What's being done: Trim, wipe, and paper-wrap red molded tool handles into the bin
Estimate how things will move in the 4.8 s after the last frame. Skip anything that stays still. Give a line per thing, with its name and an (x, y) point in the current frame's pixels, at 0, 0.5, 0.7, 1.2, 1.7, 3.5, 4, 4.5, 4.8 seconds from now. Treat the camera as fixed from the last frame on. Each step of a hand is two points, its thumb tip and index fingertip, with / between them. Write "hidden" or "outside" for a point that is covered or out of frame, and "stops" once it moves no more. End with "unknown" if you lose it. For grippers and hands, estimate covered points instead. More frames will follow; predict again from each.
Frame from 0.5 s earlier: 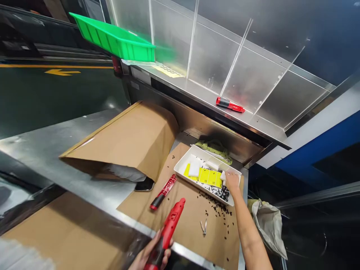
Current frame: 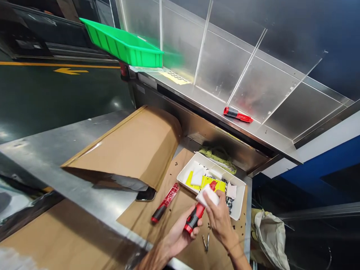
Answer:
red and black tool handle: (200, 208) (205, 210) (205, 212) (206, 213) (204, 206) (210, 204) (209, 205) (203, 205) (202, 207)
white wiping pad: (207, 196) (198, 213) (200, 216) (200, 214) (200, 202) (217, 189) (226, 181) (226, 184) (215, 185)
left hand: (198, 201)/(201, 214) (205, 205)/(206, 220) (204, 204)/(204, 226) (203, 202)/(209, 221) (204, 205)/(198, 221) (205, 219)/(210, 204) (206, 213)/(210, 202) (206, 210)/(206, 199) (202, 208)/(205, 200)
right hand: (215, 201)/(211, 187) (217, 210)/(210, 197) (218, 215)/(210, 203) (220, 213)/(213, 200) (219, 209)/(214, 196) (225, 209)/(217, 198) (226, 202)/(222, 190) (231, 201)/(230, 188) (224, 200)/(220, 187)

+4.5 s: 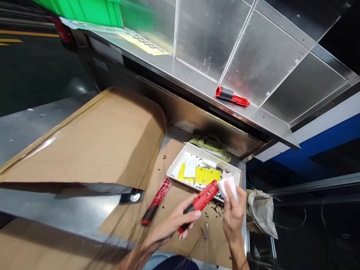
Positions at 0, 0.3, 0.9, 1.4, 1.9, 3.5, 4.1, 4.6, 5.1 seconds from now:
red and black tool handle: (199, 205) (196, 207) (195, 207) (193, 207) (192, 205) (163, 226) stops
red and black tool handle: (156, 201) (156, 201) (156, 201) (156, 201) (156, 201) (202, 207) (201, 208) (202, 206) (203, 204)
white wiping pad: (227, 187) (215, 192) (220, 191) (210, 196) (228, 178) (202, 209) (218, 190) (222, 191) (225, 187)
left hand: (202, 212)/(201, 195) (198, 210)/(200, 195) (200, 211)/(202, 194) (200, 211)/(200, 198) (194, 217)/(192, 205) (197, 201)/(203, 205) (198, 204)/(204, 199) unknown
right hand: (228, 196)/(227, 182) (221, 196)/(216, 183) (221, 198)/(216, 186) (216, 198)/(212, 186) (228, 185)/(225, 176) (215, 208)/(210, 192) (221, 203)/(215, 188) (223, 206)/(214, 194) (225, 205)/(217, 192)

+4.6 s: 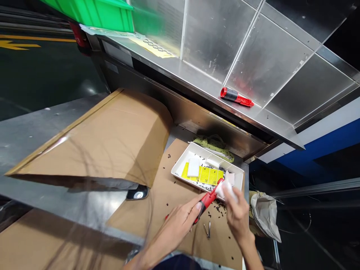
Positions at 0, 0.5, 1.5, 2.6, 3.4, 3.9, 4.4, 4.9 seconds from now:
red and black tool handle: (206, 203) (207, 201) (207, 206) (200, 203) (198, 207) (203, 202) (203, 195) (205, 197)
white wiping pad: (225, 190) (229, 186) (239, 178) (224, 186) (222, 184) (216, 186) (218, 184) (222, 182)
right hand: (226, 204)/(218, 192) (228, 203)/(221, 190) (239, 189)/(233, 178) (225, 191)/(223, 178) (225, 185)/(223, 173) (221, 188)/(220, 174) (216, 196)/(213, 183) (219, 185)/(217, 181)

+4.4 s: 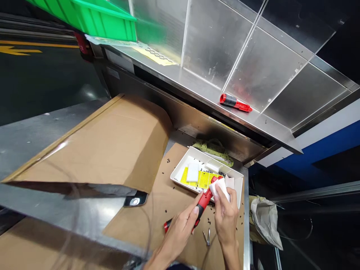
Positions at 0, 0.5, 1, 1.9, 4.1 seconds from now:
red and black tool handle: (204, 201) (206, 203) (194, 231) (190, 233) (193, 234)
white wiping pad: (219, 189) (223, 187) (212, 220) (204, 216) (208, 213)
left hand: (197, 206)/(202, 195) (200, 211)/(206, 197) (193, 233)/(196, 228) (188, 226)/(190, 226) (189, 227)/(193, 228)
right hand: (217, 201)/(214, 188) (221, 190)/(218, 186) (213, 222)/(211, 216) (206, 216)/(202, 217) (211, 213)/(208, 213)

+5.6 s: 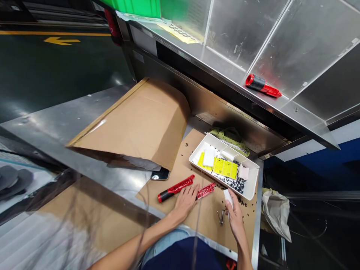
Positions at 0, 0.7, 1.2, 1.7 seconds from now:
red and black tool handle: (201, 194) (195, 208) stops
white wiping pad: (228, 197) (209, 190) (206, 194) (206, 193)
left hand: (200, 199)/(200, 188) (200, 200)/(199, 199) stops
right hand: (227, 201)/(227, 191) (210, 193)/(206, 193) stops

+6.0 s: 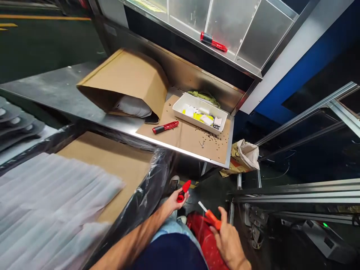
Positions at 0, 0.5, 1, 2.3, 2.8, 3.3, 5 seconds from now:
red and black tool handle: (183, 191) (183, 192) (180, 200) (134, 172) (128, 167) stops
red and black tool handle: (165, 127) (165, 127) (165, 127) (165, 127) (165, 128) (180, 192) (181, 195)
orange air blow gun: (212, 218) (202, 206) (206, 194) (200, 208) (201, 211) (201, 215) (203, 201)
left hand: (187, 185)/(190, 188) (183, 197)/(185, 190) (180, 197)/(182, 196) (137, 172)/(130, 168) (168, 124)/(166, 121) (182, 184)/(184, 191) (184, 191)/(185, 191)
right hand: (217, 222)/(220, 206) (208, 209)/(211, 203) (208, 201)/(212, 194) (203, 212)/(198, 207) unknown

